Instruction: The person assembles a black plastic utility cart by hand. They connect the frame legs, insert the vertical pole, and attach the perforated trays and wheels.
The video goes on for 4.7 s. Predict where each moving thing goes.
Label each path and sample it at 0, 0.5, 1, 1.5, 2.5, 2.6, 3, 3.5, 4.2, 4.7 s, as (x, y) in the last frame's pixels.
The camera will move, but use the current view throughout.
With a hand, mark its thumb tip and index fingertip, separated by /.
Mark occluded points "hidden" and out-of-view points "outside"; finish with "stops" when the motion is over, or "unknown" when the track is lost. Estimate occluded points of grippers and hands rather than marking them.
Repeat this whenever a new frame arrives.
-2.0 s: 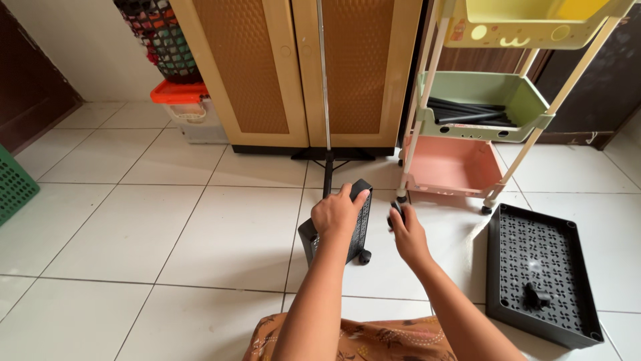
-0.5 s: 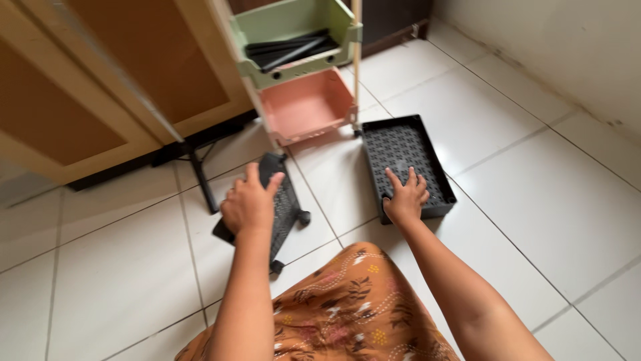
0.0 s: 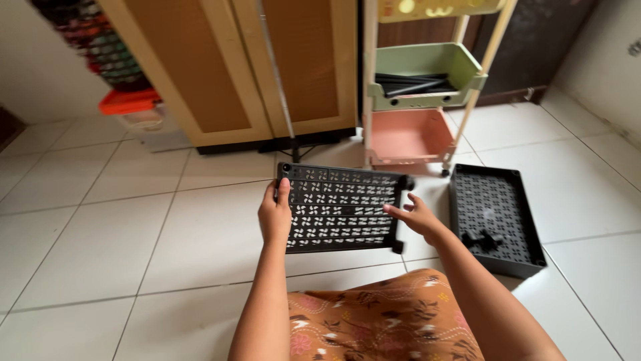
black perforated plastic tray: (343, 209) (344, 202) (375, 204) (357, 221) (354, 221) (354, 221) (355, 219) (359, 207) (360, 214) (363, 213)
black caster wheel: (408, 183) (408, 145) (358, 167) (324, 193) (327, 201) (327, 202) (326, 201) (322, 227) (353, 180) (358, 170)
black caster wheel: (398, 247) (419, 225) hidden hidden (391, 207) stops
left hand: (286, 180)/(283, 181) (269, 203)/(281, 202) (298, 212)/(303, 209) (329, 194)/(310, 192) (313, 189)/(324, 199) (312, 188)/(323, 198) (311, 190)/(324, 199) (322, 220)/(325, 234) (345, 160)/(346, 167) (349, 164)/(341, 161)
right hand: (386, 207)/(403, 196) (385, 180)/(402, 158) (367, 179)/(368, 153) (335, 201)/(331, 176) (322, 191)/(337, 185) (322, 191)/(337, 184) (323, 192)/(336, 183) (334, 171)/(350, 165) (340, 191)/(343, 146) (349, 176)/(353, 150)

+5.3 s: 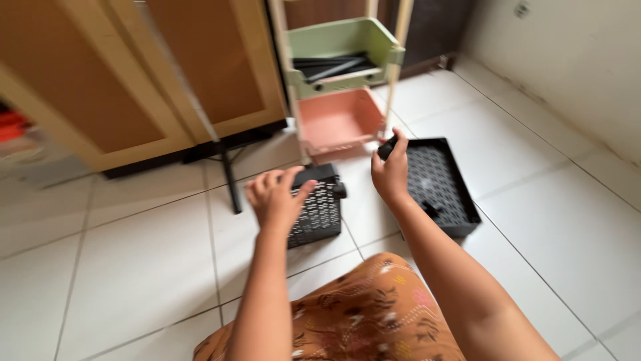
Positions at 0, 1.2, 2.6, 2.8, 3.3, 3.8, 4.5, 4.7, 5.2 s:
black perforated plastic tray: (309, 206) (274, 204) (259, 230) stops
black caster wheel: (387, 149) (407, 202) stops
black caster wheel: (340, 191) (305, 182) (286, 197) stops
left hand: (316, 184)/(299, 170) (283, 183)/(261, 176) (274, 179)/(264, 187) stops
right hand: (375, 151)/(394, 130) (298, 185)/(306, 163) (289, 182)/(296, 188) (288, 183)/(295, 188) (284, 190)/(298, 187) (286, 196)/(298, 186) (286, 197)/(298, 185) (286, 197)/(298, 185) (295, 180)/(291, 193)

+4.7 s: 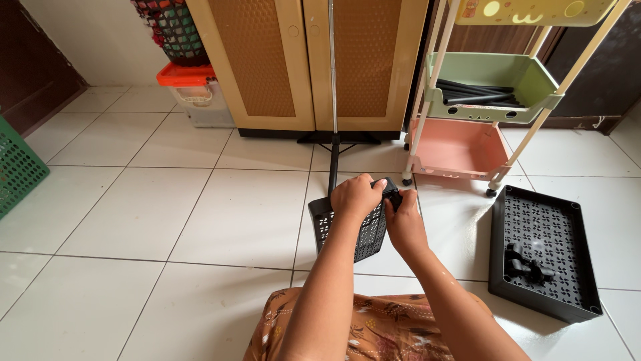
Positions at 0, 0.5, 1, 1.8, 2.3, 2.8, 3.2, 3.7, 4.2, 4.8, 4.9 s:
black perforated plastic tray: (351, 221) (348, 222) (348, 222) (350, 223) (350, 223) (349, 223) (349, 223) (344, 220) (332, 217) stops
black caster wheel: (395, 199) (394, 200) (396, 201) (399, 196) (402, 196) (401, 196) (399, 196) (392, 193) (374, 187) stops
left hand: (383, 180)/(370, 187) (379, 179)/(365, 187) (381, 180)/(366, 186) (383, 182)/(366, 187) (387, 182)/(365, 189) (385, 181)/(366, 189) (383, 181)/(366, 190) (373, 179)/(359, 187) (365, 175)/(346, 186) (353, 171)/(346, 186) (353, 170)/(346, 186)
right hand: (387, 200)/(402, 194) (401, 189)/(390, 200) (399, 189)/(395, 197) (385, 196)/(405, 188) (387, 194)/(402, 189) (386, 196)/(401, 192) (383, 195)/(399, 190) (378, 193)/(393, 188) (367, 189)/(372, 176) stops

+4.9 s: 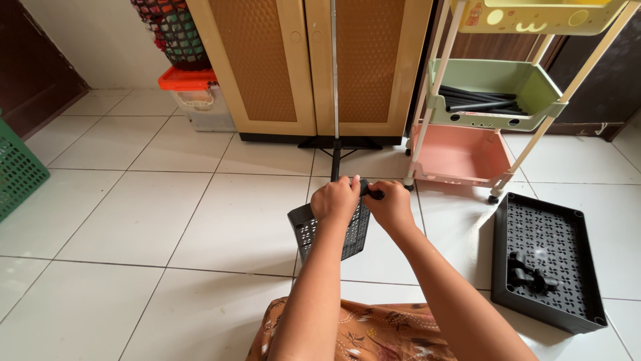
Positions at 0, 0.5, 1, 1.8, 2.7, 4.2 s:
black perforated plastic tray: (332, 221) (330, 221) (319, 215) (330, 217) (352, 219) (394, 205)
black caster wheel: (375, 194) (374, 192) (387, 225) (385, 175) (422, 187) (538, 292)
left hand: (354, 177)/(347, 192) (354, 176)/(345, 191) (336, 165)/(329, 181) (351, 175)/(345, 189) (374, 179)/(366, 193) (342, 225)/(333, 210)
right hand: (367, 197)/(372, 185) (367, 196)/(372, 187) (382, 216)/(381, 218) (378, 176)/(379, 170) (411, 188)/(416, 180) (450, 190)/(466, 190)

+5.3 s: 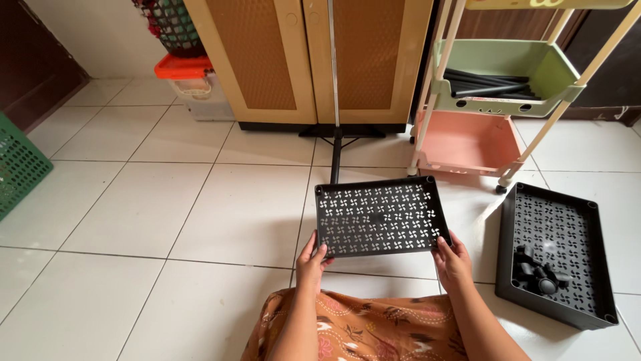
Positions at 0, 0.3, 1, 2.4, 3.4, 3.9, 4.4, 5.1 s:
black perforated plastic tray: (379, 217) (378, 215) (397, 180) (370, 217) stops
left hand: (325, 245)/(317, 231) (323, 246)/(316, 232) (343, 223)/(339, 207) (351, 173)/(347, 187) stops
right hand: (441, 239)/(446, 230) (444, 238)/(445, 229) (449, 198)/(460, 184) (400, 180)/(400, 190) stops

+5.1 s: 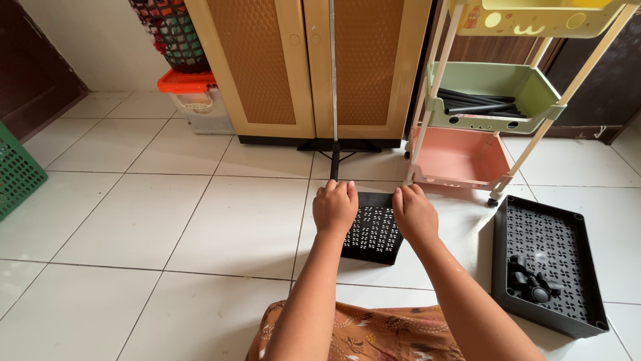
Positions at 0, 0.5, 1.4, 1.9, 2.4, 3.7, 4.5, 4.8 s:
black perforated plastic tray: (369, 226) (365, 226) (365, 225) (364, 220) (364, 233) (367, 239) stops
left hand: (351, 184)/(347, 192) (378, 189)/(380, 189) (384, 209)/(389, 187) (362, 200)/(353, 182) (316, 230)/(310, 232) (328, 259)/(325, 250) (336, 274)/(348, 269) (336, 274)/(347, 269)
right hand: (398, 190)/(398, 199) (396, 190)/(396, 193) (399, 189)/(397, 190) (393, 187)/(415, 169) (407, 253)/(420, 249) (410, 258)/(411, 249) (395, 269)/(392, 268) (395, 268)/(391, 267)

